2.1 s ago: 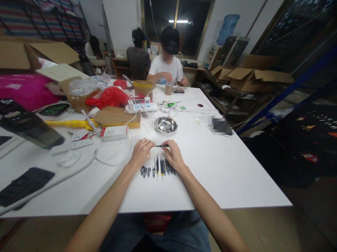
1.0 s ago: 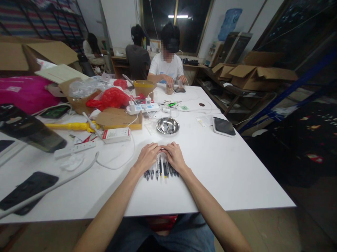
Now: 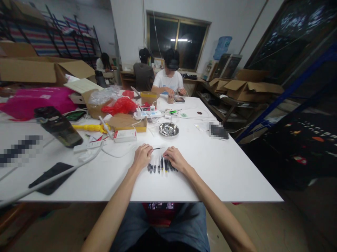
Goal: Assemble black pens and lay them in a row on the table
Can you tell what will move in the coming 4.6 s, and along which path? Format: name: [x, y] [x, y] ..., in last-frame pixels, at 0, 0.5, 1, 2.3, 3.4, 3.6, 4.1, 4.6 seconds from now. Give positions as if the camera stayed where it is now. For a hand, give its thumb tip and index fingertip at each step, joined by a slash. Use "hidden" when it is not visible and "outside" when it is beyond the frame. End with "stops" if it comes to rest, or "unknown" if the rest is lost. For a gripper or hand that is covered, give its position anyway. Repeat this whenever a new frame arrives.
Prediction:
black pen grip section: hidden hidden hidden [184, 148] [180, 163] stops
clear pen barrel with black clicker: [152, 149] [151, 149] [157, 161] [152, 155] [156, 150] [156, 143] [149, 143] [146, 159]
black ink refill: [157, 148] [158, 146] [161, 161] [160, 152] [162, 147] [163, 141] [164, 153] [161, 160]
left hand: [152, 150]/[153, 154] [153, 150]/[154, 154] [160, 162]/[159, 168] [155, 155]/[154, 163] [159, 150]/[157, 156] [158, 144]/[158, 148] [150, 144]/[152, 144] [152, 151]/[151, 152]
right hand: [165, 156]/[164, 158] [162, 159]/[161, 162] [166, 159]/[162, 161] [177, 147]/[176, 148] [167, 144]/[166, 146] [169, 139]/[168, 140] [163, 147]/[166, 146] [160, 152]/[160, 150]

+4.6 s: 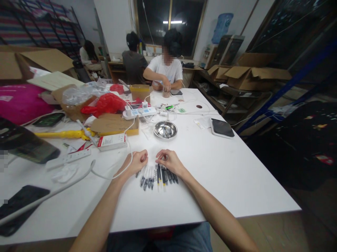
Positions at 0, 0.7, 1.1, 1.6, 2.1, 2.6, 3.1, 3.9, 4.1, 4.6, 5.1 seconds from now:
clear pen barrel with black clicker: [138, 172] [133, 185] [133, 185] [133, 185] [133, 185] [133, 185] hidden hidden hidden hidden [133, 172]
black ink refill: [157, 172] [158, 174] [158, 174] [158, 174] [158, 174] [158, 174] [158, 174] [157, 178] [157, 177] [157, 175] [163, 159]
left hand: [146, 159]/[146, 160] [146, 160]/[140, 167] [142, 158]/[145, 159] [141, 157]/[142, 161] [143, 157]/[145, 159] [142, 157]/[146, 159] [139, 169]/[137, 173] [139, 171]/[138, 174] [139, 171]/[138, 174] [139, 173]/[139, 174] [140, 165]/[140, 164]
right hand: [155, 161]/[156, 159] [177, 145]/[175, 146] [181, 151]/[179, 150] [182, 151]/[179, 153] [181, 151]/[178, 153] [178, 153]/[174, 154] [176, 162]/[174, 154] [160, 197]/[147, 163] [160, 195]/[147, 164] [160, 192]/[150, 158] [160, 177]/[165, 142]

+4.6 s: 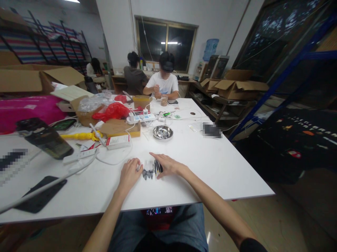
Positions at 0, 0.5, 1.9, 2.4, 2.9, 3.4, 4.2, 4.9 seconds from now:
clear pen barrel with black clicker: hidden [137, 161] [157, 150] [155, 151] [156, 152] [153, 152] [150, 148] [149, 148]
black ink refill: [156, 167] [161, 153] [165, 142] [160, 147] [161, 150] [157, 153] [155, 146] [154, 147]
left hand: [141, 166]/[140, 167] [142, 158]/[142, 158] [159, 151]/[161, 150] [158, 150]/[159, 149] [159, 152]/[158, 152] [157, 155]/[158, 152] [151, 149]/[152, 151] [150, 149]/[151, 152]
right hand: [158, 181]/[150, 153] [158, 166]/[162, 139] [161, 146]/[170, 134] [167, 146]/[169, 141] [164, 147]/[170, 144] [162, 150]/[165, 147] [155, 161]/[155, 157] [154, 163]/[154, 161]

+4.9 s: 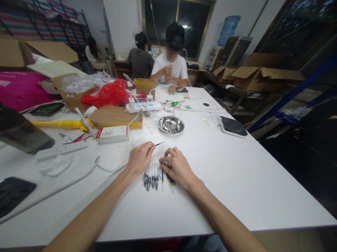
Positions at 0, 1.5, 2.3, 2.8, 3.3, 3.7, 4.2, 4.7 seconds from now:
clear pen barrel with black clicker: [154, 146] [158, 150] [159, 150] [159, 152] hidden hidden hidden hidden
black ink refill: [159, 143] [163, 149] [163, 149] [163, 152] [164, 153] [165, 154] stops
left hand: [154, 146]/[155, 150] [159, 151]/[159, 154] [159, 151]/[159, 154] [159, 153]/[159, 156] [163, 158]/[165, 156] [164, 158]/[165, 160] [164, 157]/[166, 157] [164, 158]/[163, 158]
right hand: [160, 166]/[159, 163] [172, 147]/[174, 145] [173, 146]/[175, 146] [167, 151]/[169, 151] [166, 151]/[167, 160] [166, 152]/[166, 164] [179, 142]/[176, 149] [192, 185]/[188, 156]

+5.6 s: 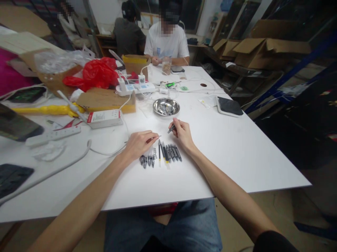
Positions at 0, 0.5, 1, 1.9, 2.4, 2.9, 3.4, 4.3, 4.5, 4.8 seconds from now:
black pen grip section: [172, 129] [166, 127] [162, 130] [156, 133] [161, 135] [170, 126] [164, 130] stops
black ink refill: [159, 137] [158, 134] [156, 132] hidden hidden [161, 127] [160, 131] hidden hidden hidden
left hand: [158, 138]/[158, 139] [156, 136]/[157, 137] [156, 136]/[157, 131] [147, 142]/[156, 117] [151, 147]/[162, 121] [151, 130]/[153, 128] [155, 133]/[155, 134] stops
right hand: [174, 117]/[169, 129] [167, 121]/[166, 127] [162, 128]/[162, 129] [156, 135]/[152, 136] [154, 137]/[152, 135] [163, 128]/[162, 126] [164, 126]/[164, 131] [163, 128]/[164, 137] [163, 127]/[163, 132] [164, 127]/[168, 138]

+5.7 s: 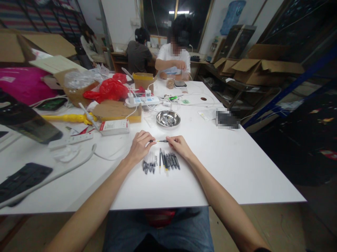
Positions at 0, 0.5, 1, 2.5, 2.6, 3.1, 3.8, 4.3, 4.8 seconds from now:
clear pen barrel with black clicker: [144, 165] [144, 165] [144, 165] [150, 139] [154, 137] [158, 140] [156, 142] [153, 141] [156, 140]
black ink refill: hidden hidden [167, 163] [172, 125] [173, 124] [171, 129] [170, 131] [166, 132] [162, 140]
left hand: [157, 142]/[155, 142] [151, 140]/[155, 141] [145, 153]/[144, 156] [157, 138]/[156, 136] [159, 136]/[159, 134] [162, 140]/[162, 139] [161, 142]/[161, 141] [159, 141]/[159, 139] [157, 141]/[162, 139]
right hand: [166, 137]/[170, 147] [168, 140]/[168, 139] [169, 177]/[165, 150] [165, 137]/[181, 113] [165, 133]/[182, 114] [163, 137]/[178, 118] [165, 137]/[177, 119] [173, 132]/[180, 120] [166, 138]/[168, 130]

